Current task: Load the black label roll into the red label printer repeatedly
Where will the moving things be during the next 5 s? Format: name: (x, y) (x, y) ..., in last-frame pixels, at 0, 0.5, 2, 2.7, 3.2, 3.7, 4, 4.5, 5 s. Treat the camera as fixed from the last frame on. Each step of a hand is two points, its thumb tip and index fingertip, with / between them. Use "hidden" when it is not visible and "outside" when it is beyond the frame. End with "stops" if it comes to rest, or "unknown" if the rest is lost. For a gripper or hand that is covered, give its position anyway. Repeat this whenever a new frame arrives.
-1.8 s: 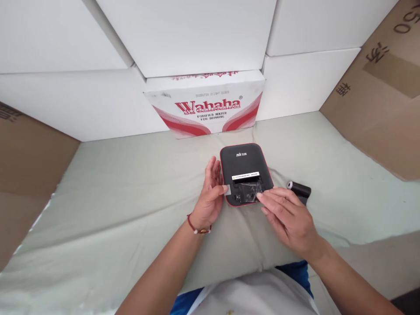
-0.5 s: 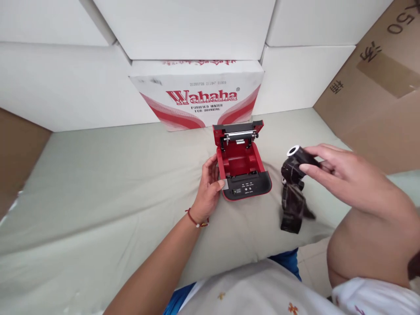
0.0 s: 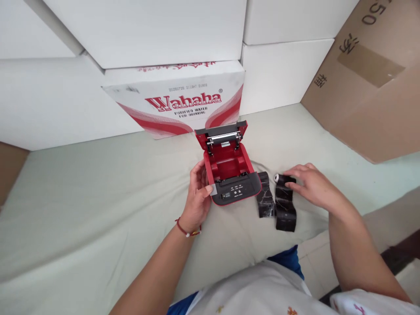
black label roll with white core: (285, 181) hidden (262, 182) stops
black label roll with white core: (263, 180) (266, 183) (227, 165) (227, 165) (227, 165) (227, 165) (227, 165) (224, 165) (292, 183)
left hand: (212, 185)/(206, 161) (210, 183)/(206, 161) (251, 221)/(252, 200) (248, 221)/(250, 198) (200, 186)/(189, 164) (212, 185)/(194, 153) (212, 185)/(199, 155) (213, 185)/(204, 157) (212, 184)/(206, 156)
right hand: (286, 181)/(281, 176) (272, 187)/(266, 188) (236, 128)/(231, 116) (250, 180)/(242, 180) (249, 190)/(234, 185) (249, 207)/(231, 200) (234, 174)/(226, 172) (228, 165)/(228, 164) (292, 180)/(288, 176)

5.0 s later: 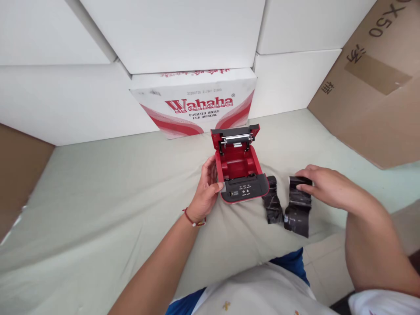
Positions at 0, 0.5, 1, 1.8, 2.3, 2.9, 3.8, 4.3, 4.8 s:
black label roll with white core: (270, 185) (280, 193) (239, 163) (238, 168) stops
left hand: (225, 182)/(218, 156) (224, 182)/(218, 157) (224, 183)/(217, 158) (220, 179)/(212, 162) (253, 223)/(266, 206) (256, 224)/(264, 210) (251, 224)/(263, 209) (221, 183)/(204, 155) (226, 182)/(210, 155)
right hand: (300, 181)/(295, 178) (277, 193)/(270, 190) (243, 163)/(235, 157) (258, 204)/(245, 192) (269, 203)/(267, 177) (247, 143)/(238, 129) (259, 178)/(246, 177) (266, 200)/(247, 188) (263, 197)/(245, 194)

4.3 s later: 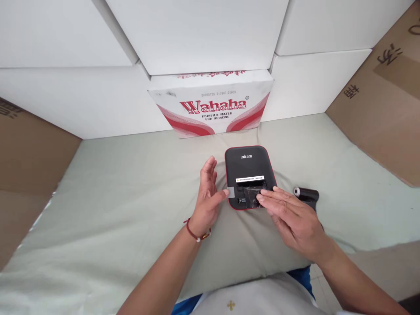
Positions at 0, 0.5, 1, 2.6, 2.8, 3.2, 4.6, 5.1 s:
black label roll with white core: (248, 176) (248, 176) (246, 170) (285, 227) stops
black label roll with white core: (306, 194) (306, 194) (306, 194) (306, 205) (294, 197) (257, 176) (245, 172) (245, 172)
left hand: (229, 188)/(214, 158) (234, 187)/(220, 158) (234, 190)/(226, 163) (233, 188)/(227, 162) (232, 189)/(226, 163) (232, 189)/(226, 163) (251, 223)/(262, 202) (252, 222)/(260, 203)
right hand: (275, 211)/(256, 198) (273, 208)/(254, 203) (252, 169)/(248, 169) (309, 208)/(299, 200) (297, 198)/(287, 190) (263, 179)/(253, 169) (272, 150)/(262, 130) (270, 185)/(258, 180)

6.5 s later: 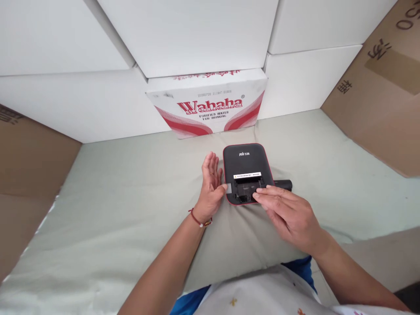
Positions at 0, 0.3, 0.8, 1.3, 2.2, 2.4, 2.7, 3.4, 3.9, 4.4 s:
black label roll with white core: (283, 186) (283, 186) (283, 186) (283, 186) (283, 199) (297, 199) (250, 166) (244, 165) (242, 172) (242, 172)
black label roll with white core: (243, 168) (243, 168) (245, 166) (296, 166) (302, 224) stops
left hand: (230, 183)/(213, 154) (229, 184)/(217, 156) (227, 184)/(223, 158) (228, 183)/(224, 159) (227, 184)/(224, 160) (228, 184)/(224, 160) (228, 183)/(225, 160) (251, 218)/(259, 204) (265, 230)/(269, 215) (268, 239)/(271, 226)
right hand: (269, 205)/(249, 202) (264, 195)/(252, 196) (247, 162)/(245, 167) (293, 176)/(294, 174) (287, 201)/(278, 196) (297, 206)/(283, 194) (254, 167)/(249, 162) (251, 164)/(244, 161) (255, 138)/(246, 127) (261, 167)/(254, 168)

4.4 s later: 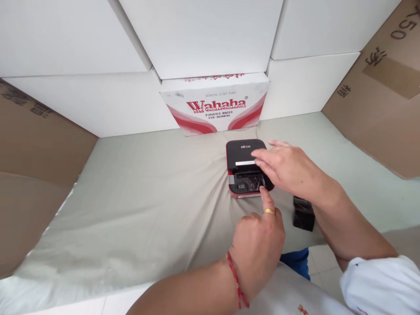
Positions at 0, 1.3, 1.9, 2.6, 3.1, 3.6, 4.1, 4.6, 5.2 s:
black label roll with white core: (243, 163) (243, 163) (243, 163) (265, 161) (282, 187) stops
black label roll with white core: (303, 205) (303, 205) (303, 205) (303, 205) (302, 182) (302, 181) (274, 172) (246, 160) (245, 164)
left hand: (266, 228)/(268, 217) (233, 178)/(223, 150) (233, 178)/(226, 155) (233, 179)/(226, 157) (232, 179)/(226, 156) (232, 178)/(226, 157) (232, 178)/(226, 158) (232, 178)/(226, 157) (228, 177)/(224, 164)
right hand: (260, 160)/(254, 162) (272, 194)/(256, 184) (264, 176)/(254, 175) (265, 169)/(265, 161) (293, 178)/(291, 175) (301, 183)/(294, 180) (275, 176)/(264, 170) (248, 160)/(239, 156) (258, 190)/(245, 187)

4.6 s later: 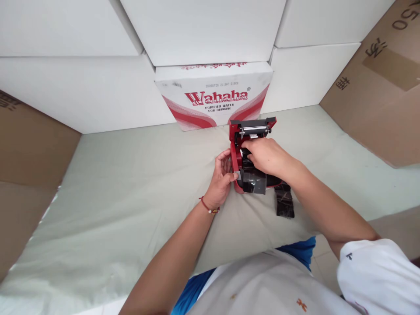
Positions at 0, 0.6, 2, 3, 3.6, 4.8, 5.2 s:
black label roll with white core: (250, 154) (251, 158) hidden hidden hidden (252, 157) (320, 168)
left hand: (239, 174)/(230, 152) (235, 172)/(229, 159) (252, 199)/(264, 185) (230, 173)/(222, 160) (240, 172)/(229, 151) (238, 175)/(230, 159) (238, 174)/(230, 159)
right hand: (252, 154)/(242, 151) (267, 185)/(254, 182) (276, 164)/(264, 159) (273, 189)/(257, 183) (276, 197)/(259, 188) (254, 158)/(250, 151) (312, 170)/(310, 168)

